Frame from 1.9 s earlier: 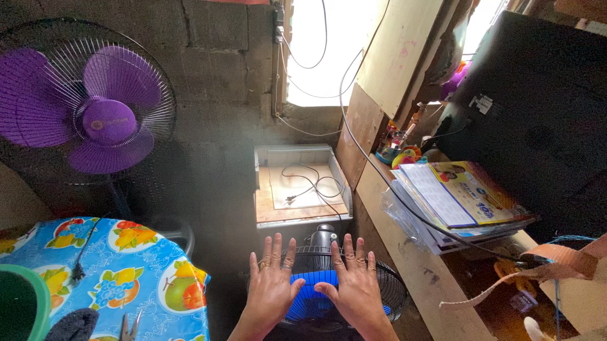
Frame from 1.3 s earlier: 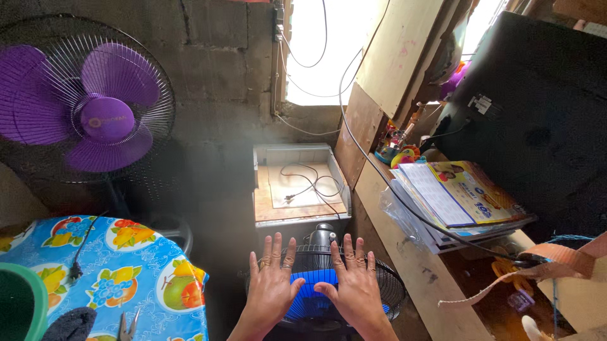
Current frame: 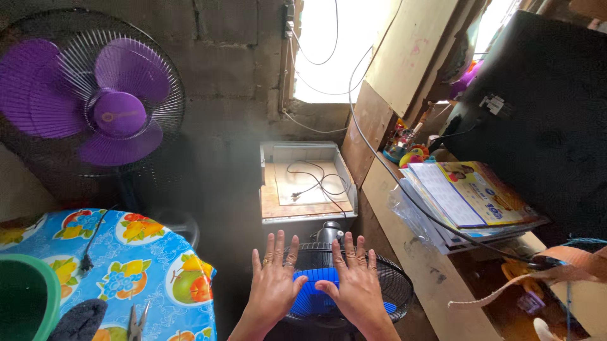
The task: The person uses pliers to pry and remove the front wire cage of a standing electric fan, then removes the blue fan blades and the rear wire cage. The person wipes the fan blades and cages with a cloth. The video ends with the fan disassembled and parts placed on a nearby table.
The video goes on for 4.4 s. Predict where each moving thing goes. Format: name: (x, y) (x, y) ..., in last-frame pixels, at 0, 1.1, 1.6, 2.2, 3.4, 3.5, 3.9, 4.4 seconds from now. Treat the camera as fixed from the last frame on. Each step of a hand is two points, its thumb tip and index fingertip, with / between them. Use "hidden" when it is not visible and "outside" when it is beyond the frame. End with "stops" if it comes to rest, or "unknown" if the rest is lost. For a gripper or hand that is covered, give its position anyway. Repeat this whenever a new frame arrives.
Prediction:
long-nose pliers with orange handles: (136, 327) (126, 339) (305, 321) outside outside outside outside (389, 336)
black standing fan with blue blades and wire cage: (327, 286) (327, 286) (327, 286) (345, 297) (313, 274) (311, 277) (307, 274) (291, 270)
left hand: (307, 278)/(294, 237) outside (300, 328)/(293, 327) (409, 316)/(416, 293) (326, 276)/(335, 258) (324, 283)/(332, 263) (326, 283)/(334, 266) (325, 281)/(327, 269)
right hand: (316, 285)/(337, 241) outside/(250, 321) outside outside outside outside outside outside

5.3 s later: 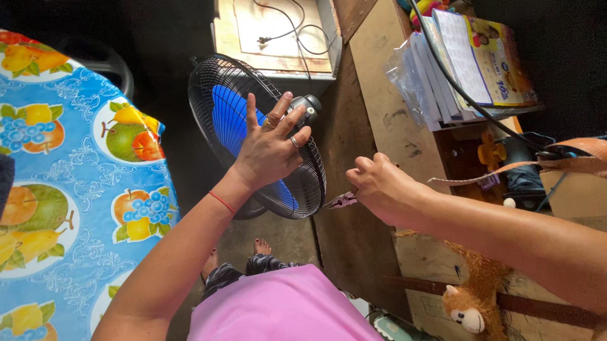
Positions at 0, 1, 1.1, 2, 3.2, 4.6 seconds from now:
long-nose pliers with orange handles: (353, 197) (345, 210) (348, 214) (338, 184) (348, 198) (353, 215)
left hand: (298, 151)/(306, 135) (312, 142)/(309, 139) (312, 143)/(310, 140) (315, 145)/(312, 143) (316, 155)/(314, 152) (317, 150)/(314, 151)
right hand: (384, 206)/(386, 196) (376, 221)/(377, 209) (377, 226)/(380, 213) (356, 181)/(351, 177) (364, 191)/(363, 187) (372, 215)/(371, 207)

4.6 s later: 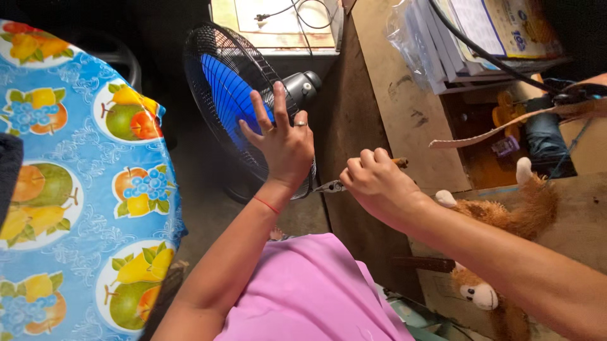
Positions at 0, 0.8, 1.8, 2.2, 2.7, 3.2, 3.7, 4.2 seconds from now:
long-nose pliers with orange handles: (342, 184) (355, 226) (371, 208) (376, 195) (367, 183) (366, 206) (366, 206) (345, 213)
black standing fan with blue blades and wire cage: (251, 106) (263, 104) (249, 94) (243, 86) (243, 78) (256, 77) (264, 83) (263, 98)
left hand: (303, 118)/(301, 120) (317, 152)/(308, 109) (314, 150)/(311, 121) (312, 144)/(308, 122) (314, 141)/(309, 119) (322, 136)/(310, 119) (324, 139)/(316, 116) (331, 144)/(318, 120)
right hand: (363, 183)/(361, 175) (348, 239)/(355, 228) (381, 216)/(376, 221) (388, 201)/(383, 206) (372, 186)/(371, 196) (374, 216)/(368, 219) (384, 220)/(372, 220) (331, 232)/(335, 227)

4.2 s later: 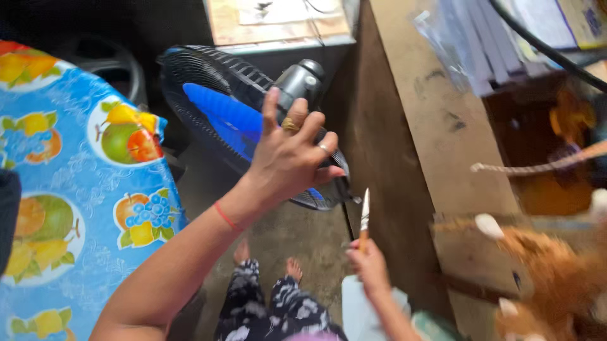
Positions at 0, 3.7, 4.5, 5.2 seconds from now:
long-nose pliers with orange handles: (364, 229) (321, 197) (354, 168) (372, 164)
black standing fan with blue blades and wire cage: (251, 123) hidden (283, 146) (294, 59)
right hand: (349, 252)/(353, 246) (323, 198)/(330, 202) (332, 175)/(341, 173) (351, 167)/(362, 161)

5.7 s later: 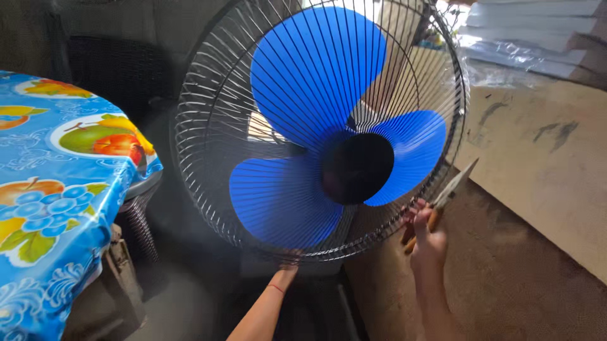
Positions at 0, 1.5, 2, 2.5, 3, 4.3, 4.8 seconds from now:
long-nose pliers with orange handles: (436, 210) (298, 290) (297, 284) (301, 283) (298, 293) (300, 279) (297, 279)
black standing fan with blue blades and wire cage: (327, 142) (322, 151) (310, 164) (333, 157) (340, 161) (322, 157) (322, 154)
left hand: (304, 235)/(301, 227) (192, 202)/(189, 181) (167, 231)/(159, 210) (258, 272)/(257, 262) (245, 234)/(209, 166) (195, 216)/(184, 168) (195, 210)/(217, 175)
right hand: (421, 212)/(417, 208) (298, 303)/(303, 296) (288, 295)/(292, 289) (304, 293)/(307, 282) (299, 307)/(303, 301) (304, 288)/(311, 285) (301, 288)/(305, 283)

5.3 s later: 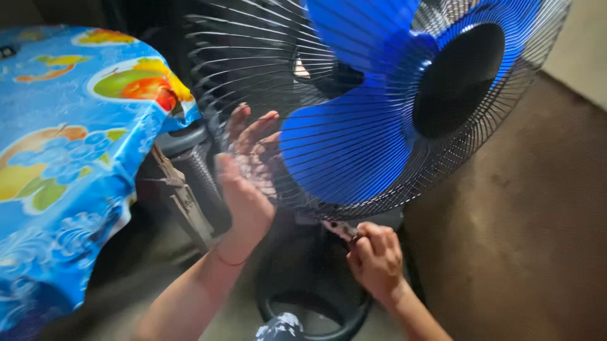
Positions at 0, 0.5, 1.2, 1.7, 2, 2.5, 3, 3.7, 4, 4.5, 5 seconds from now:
long-nose pliers with orange handles: (349, 235) (341, 234) (336, 241) (341, 234) (342, 236) (341, 237) (336, 244) (315, 268) (344, 246) outside (400, 315)
black standing fan with blue blades and wire cage: (389, 85) (280, 76) (311, 86) (344, 77) (360, 81) (353, 76) (333, 115) (324, 145) (333, 143) (413, 72) (369, 57)
left hand: (220, 151)/(244, 110) (196, 164)/(206, 115) (197, 159)/(208, 118) (194, 163)/(215, 116) (197, 157)/(225, 112) (184, 161)/(218, 110) (192, 169)/(217, 128) (190, 165)/(215, 135) (204, 171)/(223, 134) (354, 196)/(348, 183) (323, 162)/(320, 160)
right hand: (350, 246)/(355, 241) (344, 245)/(348, 245) (332, 251)/(341, 248) (339, 247)/(344, 242) (335, 249)/(343, 244) (332, 242)/(344, 239) (339, 254)/(347, 238) (317, 285)/(331, 267) (343, 264)/(351, 261) (376, 322)/(382, 312) (386, 336)/(395, 321)

